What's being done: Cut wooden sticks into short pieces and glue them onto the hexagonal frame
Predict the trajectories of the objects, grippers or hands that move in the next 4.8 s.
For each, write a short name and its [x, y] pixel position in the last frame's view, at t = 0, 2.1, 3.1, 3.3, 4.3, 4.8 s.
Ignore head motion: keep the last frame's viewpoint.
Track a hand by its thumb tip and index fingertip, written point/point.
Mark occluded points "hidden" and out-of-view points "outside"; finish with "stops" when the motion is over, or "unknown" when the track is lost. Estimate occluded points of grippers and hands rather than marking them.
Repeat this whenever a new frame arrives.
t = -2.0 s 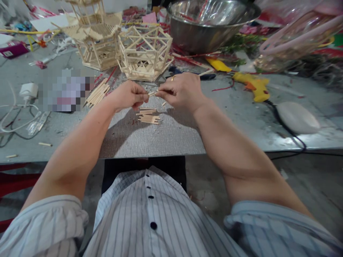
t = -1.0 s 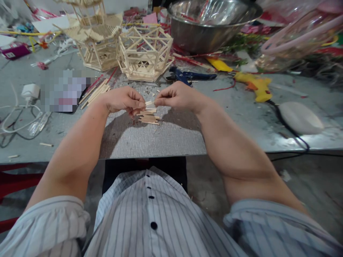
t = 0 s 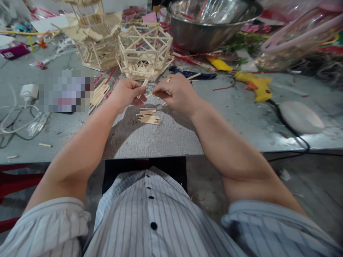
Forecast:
long wooden stick: [174, 86] [155, 79] [156, 78] [159, 76] stops
small bunch of short stick pieces: [144, 85] [150, 96] stops
left hand: [145, 89]/[145, 95] [151, 101]/[150, 103] [150, 102]/[146, 106] [151, 102]/[146, 106] [152, 103]/[145, 106] [152, 103]/[148, 106]
right hand: [151, 94]/[150, 98] [148, 97]/[149, 96] [150, 100]/[152, 100] [149, 101]/[151, 99] [145, 99]/[149, 98] [147, 98]/[149, 98]

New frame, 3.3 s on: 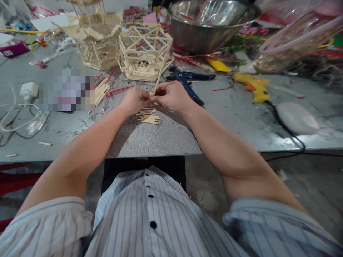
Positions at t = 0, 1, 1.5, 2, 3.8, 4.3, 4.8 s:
blue cutting pliers: [186, 81] [186, 81] [186, 81] [186, 81] [185, 33] [189, 40] [171, 53]
long wooden stick: [159, 76] [158, 75] [160, 74] [171, 67] [149, 35] [162, 45] hidden
small bunch of short stick pieces: [151, 95] [149, 95] [149, 95] [152, 93] [142, 76] [150, 83] hidden
left hand: [151, 101]/[146, 106] [152, 103]/[145, 106] [152, 103]/[148, 106] [155, 98]/[154, 103] [147, 81]/[144, 88] [157, 89]/[155, 91] unknown
right hand: [149, 101]/[151, 99] [146, 99]/[149, 98] [147, 97]/[149, 98] [143, 89]/[152, 92] [179, 72]/[186, 72] [179, 79]/[165, 71] [175, 84]/[172, 65]

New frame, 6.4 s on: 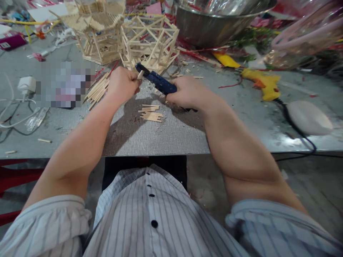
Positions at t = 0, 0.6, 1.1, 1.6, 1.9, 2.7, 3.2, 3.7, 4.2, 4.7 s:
blue cutting pliers: [160, 81] [160, 85] [161, 85] [163, 85] [162, 86] [156, 83] [156, 82] [161, 74] [156, 78] [156, 80]
long wooden stick: [152, 53] [152, 59] [153, 60] [153, 60] [154, 60] [154, 58] [153, 53] [160, 33] [154, 49] [153, 51]
left hand: [140, 83]/[137, 91] [138, 87]/[138, 95] [139, 86]/[138, 94] [142, 87]/[140, 93] [141, 88]/[140, 94] [138, 85]/[136, 93] [138, 84]/[136, 93] [143, 76]/[141, 87] [139, 79]/[136, 89] [138, 81]/[136, 90]
right hand: [165, 100]/[166, 99] [166, 103]/[167, 102] [167, 102]/[168, 102] [165, 103]/[168, 101] [166, 103]/[167, 102] [159, 101]/[162, 97] [159, 99]/[163, 95] [169, 92]/[163, 85] [162, 95]/[163, 93] [160, 96]/[163, 94]

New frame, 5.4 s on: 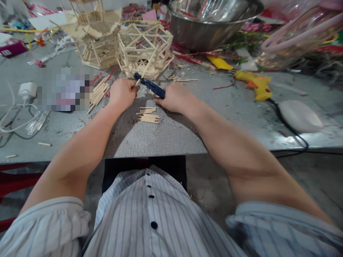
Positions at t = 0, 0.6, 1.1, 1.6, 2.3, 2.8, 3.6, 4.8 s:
blue cutting pliers: [152, 86] [152, 86] [159, 81] [166, 83] [174, 82] stops
long wooden stick: [148, 65] [146, 63] [157, 53] [154, 59] [173, 69] [170, 72] [166, 85] [162, 80]
small bunch of short stick pieces: [138, 83] [136, 83] [138, 76] [143, 79] [152, 89] [151, 84] [148, 82] [152, 90]
left hand: [136, 89]/[136, 96] [136, 89]/[134, 94] [137, 81]/[136, 89] [144, 86]/[143, 94] [156, 95]/[151, 102] [156, 88]/[150, 99] [149, 86]/[145, 97] [160, 94]/[153, 102]
right hand: [154, 101]/[161, 99] [151, 100]/[159, 98] [163, 100]/[159, 93] [166, 97]/[168, 81] [164, 65]/[164, 76] [166, 67]/[168, 70] [153, 84]/[153, 86] [144, 90]/[155, 93]

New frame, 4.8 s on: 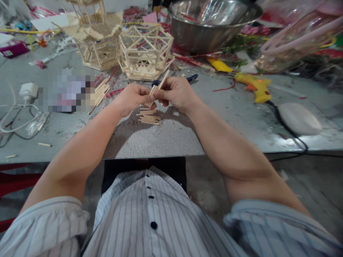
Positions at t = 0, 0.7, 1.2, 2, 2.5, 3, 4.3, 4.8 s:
blue cutting pliers: [174, 84] [174, 84] [174, 84] [174, 84] [174, 84] [174, 84] [172, 94] [172, 86]
long wooden stick: [162, 82] [159, 86] [154, 87] [155, 89] [155, 89] [155, 90] [145, 74] [141, 68]
small bunch of short stick pieces: [153, 91] [152, 93] [149, 95] [150, 96] [150, 97] [150, 98] [142, 84] [140, 81]
left hand: [161, 95]/[153, 103] [153, 103]/[151, 105] [150, 103]/[147, 106] [149, 104]/[149, 105] [149, 104]/[149, 106] [149, 104]/[145, 106] [146, 89]/[147, 91] [142, 83]/[144, 87]
right hand: [145, 91]/[156, 95] [143, 96]/[153, 95] [146, 95]/[151, 94] [146, 98]/[152, 97] [144, 99]/[152, 98] [146, 100]/[150, 97] [167, 89]/[176, 86] [178, 98]/[181, 98]

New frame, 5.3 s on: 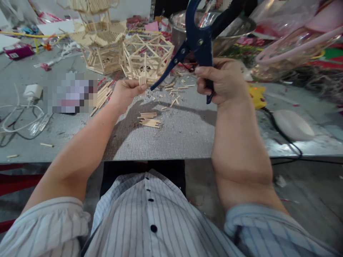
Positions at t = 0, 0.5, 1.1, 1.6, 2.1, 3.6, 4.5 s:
blue cutting pliers: [197, 43] [192, 49] [173, 59] [157, 77] [152, 79] [152, 81] [154, 87]
long wooden stick: [145, 67] [156, 70] [143, 62] [137, 60] [141, 63] [142, 64] [145, 72]
small bunch of short stick pieces: [143, 81] [151, 86] [137, 77] [132, 73] [133, 76] [134, 76] [138, 82]
left hand: [145, 87]/[146, 92] [155, 92]/[156, 95] [139, 82]/[135, 93] [131, 76]/[131, 87] [133, 78]/[136, 82] [137, 79]/[140, 81] [135, 87]/[130, 95]
right hand: [187, 74]/[198, 74] [185, 68]/[179, 69] [170, 89]/[171, 75] [163, 99]/[162, 76] [155, 101]/[156, 77] [150, 101]/[154, 88] [159, 103]/[161, 98]

